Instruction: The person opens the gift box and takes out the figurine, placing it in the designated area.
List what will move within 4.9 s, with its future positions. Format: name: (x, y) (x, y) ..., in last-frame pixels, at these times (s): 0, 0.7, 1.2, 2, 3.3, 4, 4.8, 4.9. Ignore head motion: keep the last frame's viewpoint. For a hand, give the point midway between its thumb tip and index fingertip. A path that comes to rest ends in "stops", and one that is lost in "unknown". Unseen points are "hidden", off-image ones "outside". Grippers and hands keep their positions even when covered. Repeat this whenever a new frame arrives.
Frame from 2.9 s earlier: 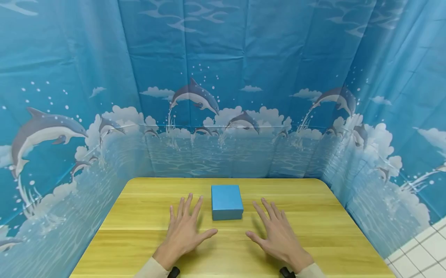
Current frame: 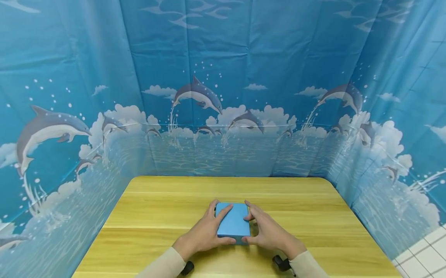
blue gift box lid: (233, 220) (235, 230) (236, 232) (235, 232) (235, 228) (232, 224) (219, 220) (218, 220)
blue gift box base: (233, 229) (235, 238) stops
left hand: (241, 221) (244, 231) (243, 232) (240, 231) (241, 227) (237, 223) (225, 218) (223, 217)
right hand: (249, 228) (253, 240) (252, 230) (250, 230) (250, 228) (247, 224) (237, 214) (236, 214)

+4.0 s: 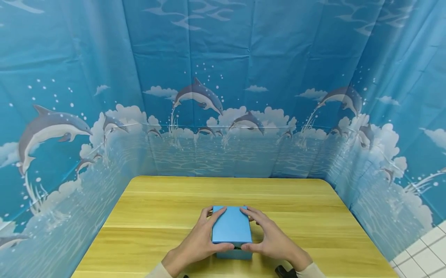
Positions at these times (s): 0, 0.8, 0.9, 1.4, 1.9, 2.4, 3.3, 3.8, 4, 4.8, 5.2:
blue gift box lid: (232, 225) (219, 220) (218, 220) (211, 217) (202, 215) (194, 217) (189, 216) (184, 216) (184, 217) (182, 220) (183, 225)
left hand: (237, 223) (225, 218) (223, 217) (211, 210) (196, 205) (188, 207) (183, 209) (180, 218) (179, 221) (179, 228) (184, 227)
right hand: (247, 224) (237, 215) (236, 215) (232, 210) (226, 209) (218, 211) (212, 215) (206, 222) (204, 225) (203, 233) (203, 234)

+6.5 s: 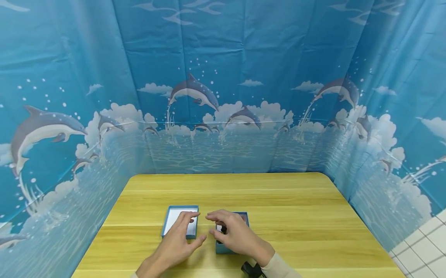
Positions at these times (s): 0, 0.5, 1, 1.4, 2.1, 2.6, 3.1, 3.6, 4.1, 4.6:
left hand: (210, 224) (222, 225) (232, 225) (237, 226) stops
right hand: (214, 225) (223, 221) (231, 219) (234, 219) (237, 221) stops

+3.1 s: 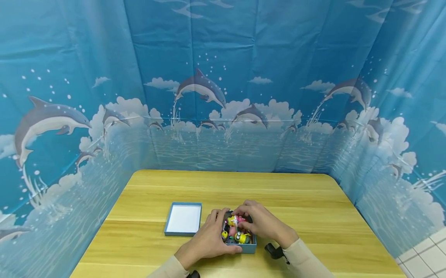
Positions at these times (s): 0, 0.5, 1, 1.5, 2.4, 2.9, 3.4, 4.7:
pink bear figurine: (240, 221) (240, 220) (240, 217) (240, 218) (241, 217) (242, 219) (245, 217) (248, 208)
right hand: (241, 220) (243, 219) (242, 217) (243, 218) (243, 217) (245, 220) (245, 221) (250, 211)

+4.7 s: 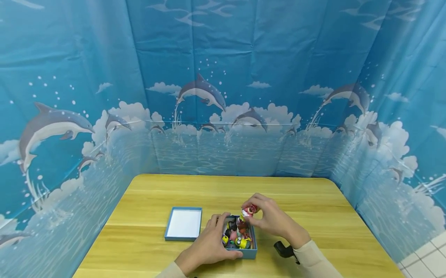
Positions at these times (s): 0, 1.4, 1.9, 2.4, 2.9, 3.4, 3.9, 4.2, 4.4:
pink bear figurine: (248, 212) (261, 209) (263, 211) stops
right hand: (250, 214) (264, 207) (268, 210) stops

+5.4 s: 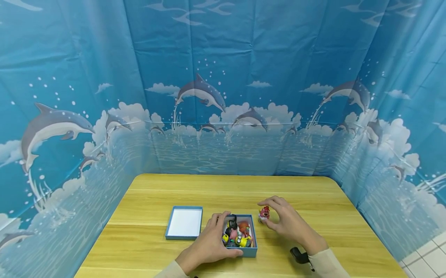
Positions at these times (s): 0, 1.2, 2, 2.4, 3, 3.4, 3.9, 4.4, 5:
yellow minion figurine: (242, 242) (242, 242) (242, 242) (242, 242) (240, 242) (240, 241) (240, 241) (241, 239) (240, 232)
right hand: (267, 213) (252, 227) (244, 241) (242, 243) (242, 243) (242, 243) (242, 242) (243, 240) (243, 233)

